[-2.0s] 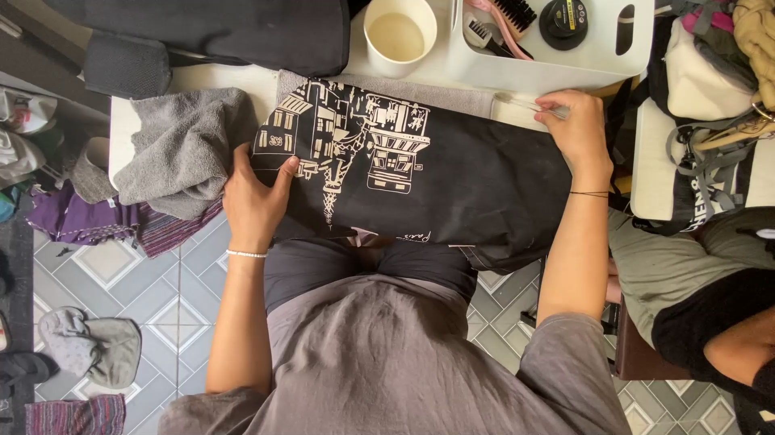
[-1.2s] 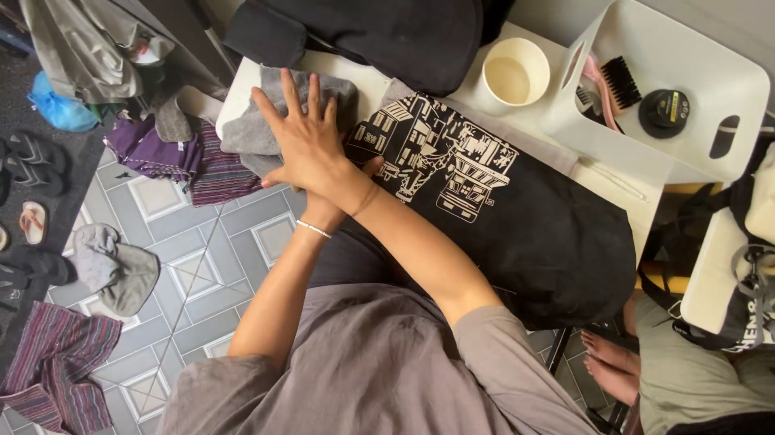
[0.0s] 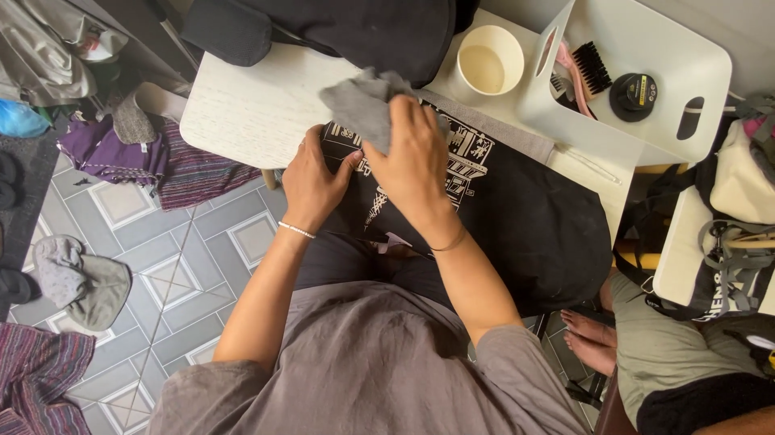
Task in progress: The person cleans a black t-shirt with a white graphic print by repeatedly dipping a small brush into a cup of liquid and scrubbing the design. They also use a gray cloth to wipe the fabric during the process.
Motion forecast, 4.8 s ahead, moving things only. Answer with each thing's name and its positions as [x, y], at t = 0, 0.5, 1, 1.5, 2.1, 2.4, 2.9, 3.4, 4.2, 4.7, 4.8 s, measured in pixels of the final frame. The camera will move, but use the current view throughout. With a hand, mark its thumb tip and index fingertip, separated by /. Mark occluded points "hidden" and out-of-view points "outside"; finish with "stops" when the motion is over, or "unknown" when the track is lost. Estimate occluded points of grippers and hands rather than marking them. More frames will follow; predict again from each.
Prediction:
gray cloth: [367, 106] [380, 98] [372, 77] [411, 144] [461, 140] [368, 116] [288, 107] stops
wooden brush with black bristles: [590, 69] [590, 69] [590, 69] [590, 69] [590, 69] [590, 69] [590, 69] [586, 75] [512, 126] [450, 164] [450, 166]
left hand: [358, 153]/[322, 128] [353, 160]/[319, 126] [362, 159]/[325, 134] [365, 158]/[327, 133] [365, 157]/[326, 130] [354, 159]/[322, 138] [362, 163]/[324, 154] [365, 164]/[327, 141] [362, 153]/[319, 140] [370, 155]/[330, 154] [369, 155]/[331, 154]
right hand: [371, 142]/[387, 113] [332, 90]/[347, 94] [377, 109]/[383, 71] [416, 177]/[405, 143] [442, 155]/[455, 138] [354, 138]/[345, 117] [377, 121]/[380, 82] [576, 87]/[606, 75] [521, 130]/[516, 110] [444, 180]/[454, 150] [443, 181]/[450, 152]

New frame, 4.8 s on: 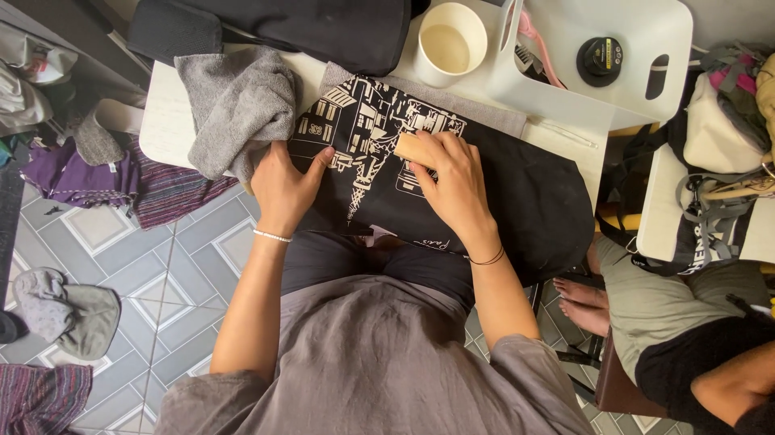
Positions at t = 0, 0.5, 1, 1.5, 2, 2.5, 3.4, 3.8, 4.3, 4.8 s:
wooden brush with black bristles: [418, 149] [453, 142] [452, 142] [475, 120] [457, 33] [469, 32] [357, 156] [376, 116] [376, 118] [355, 144]
left hand: [332, 148]/[294, 153] [331, 149]/[293, 153] [334, 147]/[295, 153] [336, 149]/[296, 156] [332, 152]/[288, 142] [331, 152]/[286, 143] [321, 149]/[292, 154] [319, 148]/[287, 147] [320, 150]/[286, 152] [364, 174]/[317, 116]
right hand: [412, 166]/[414, 135] [454, 156]/[463, 132] [454, 155]/[457, 142] [467, 130]/[472, 106] [470, 48]/[470, 30] [479, 38]/[481, 19] [361, 168]/[341, 150] [380, 129]/[364, 104] [381, 130]/[366, 110] [352, 153]/[335, 131]

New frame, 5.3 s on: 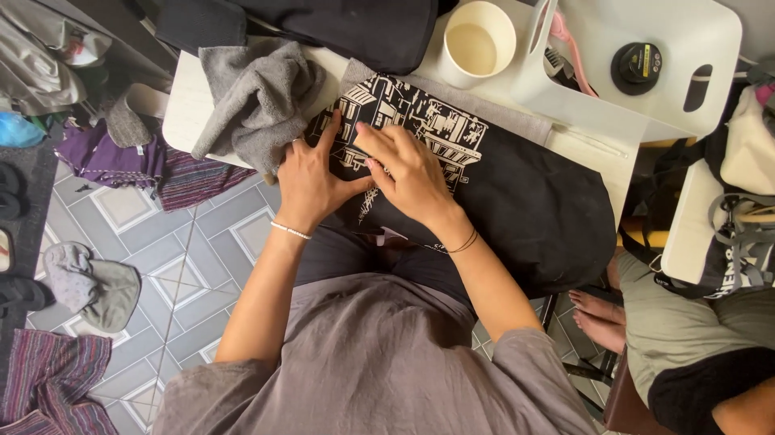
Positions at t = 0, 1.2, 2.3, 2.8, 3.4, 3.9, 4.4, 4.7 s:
wooden brush with black bristles: [372, 141] [395, 115] [427, 108] [439, 135] [369, 123] [437, 149] [407, 121] [502, 142]
right hand: [370, 157]/[351, 128] [399, 124]/[380, 100] [426, 118]/[418, 91] [439, 149]/[434, 122] [370, 139]/[352, 113] [437, 159]/[423, 134] [409, 135]/[394, 111] [499, 154]/[499, 124]

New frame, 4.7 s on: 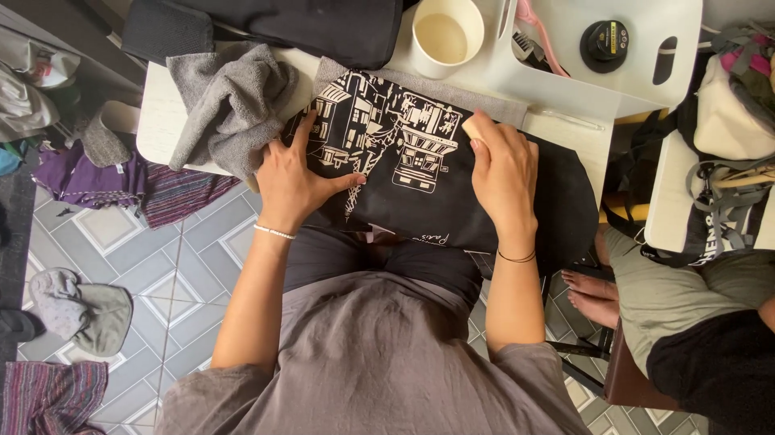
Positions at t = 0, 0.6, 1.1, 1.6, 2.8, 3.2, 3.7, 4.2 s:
wooden brush with black bristles: [476, 129] [409, 99] [592, 22] [567, 22] [564, 31] stops
white toothbrush: [568, 118] [568, 118] [568, 118] [568, 118] [558, 111] [465, 42] [456, 48] [454, 40]
right hand: [474, 141]/[472, 111] [409, 114]/[424, 71] [590, 33]/[621, 32] [558, 49]/[584, 46] [574, 124]/[577, 124] [495, 54]/[489, 52] [474, 54]/[478, 39] [481, 64]/[471, 61]

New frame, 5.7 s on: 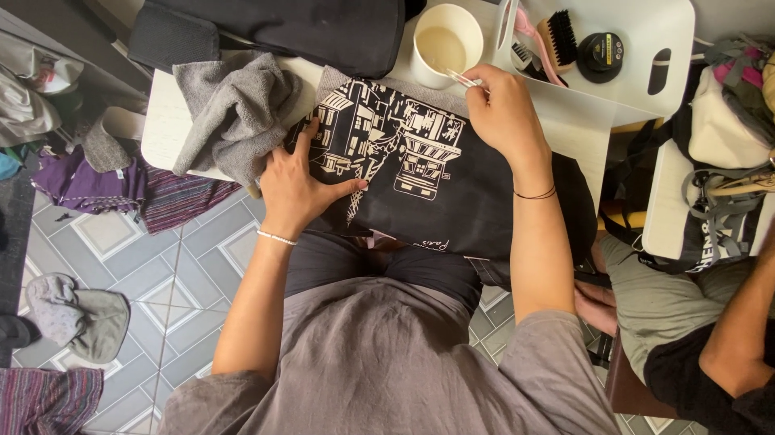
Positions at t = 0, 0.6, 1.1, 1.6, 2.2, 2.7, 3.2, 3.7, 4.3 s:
white toothbrush: [465, 81] [424, 134] [361, 166] [359, 174] [354, 179] [350, 165] [346, 161] stops
left hand: [366, 185]/[311, 121] [353, 170]/[289, 116] [294, 141]/[292, 118] [292, 143]/[293, 157] [289, 141]/[293, 145] stops
right hand: [476, 91]/[464, 81] [451, 161]/[434, 149] [386, 183]/[372, 168] [387, 183]/[368, 175] [383, 188]/[361, 180] [385, 178]/[356, 167] [381, 174]/[350, 162] [376, 177]/[348, 168] [375, 174]/[344, 162]

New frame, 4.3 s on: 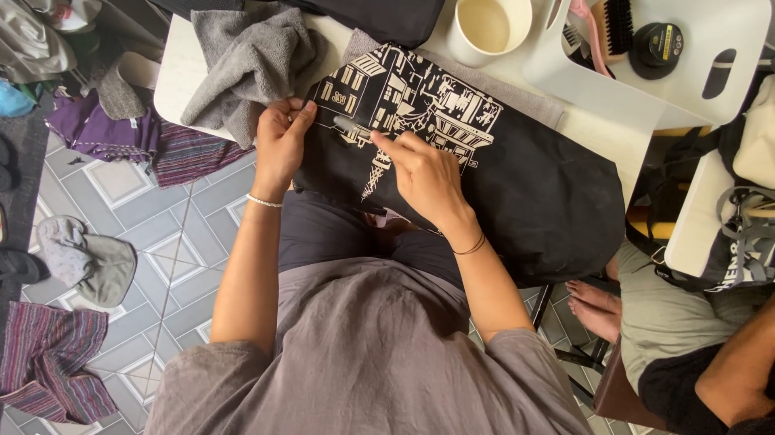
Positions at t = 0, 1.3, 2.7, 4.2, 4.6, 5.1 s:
white toothbrush: [364, 132] [380, 150] [395, 136] [394, 128] [385, 118] [367, 108]
right hand: [399, 151]/[367, 135] [413, 163]/[385, 154] [418, 156]/[400, 139] [417, 153]/[398, 133] [409, 140]/[388, 124] [394, 130]/[371, 114]

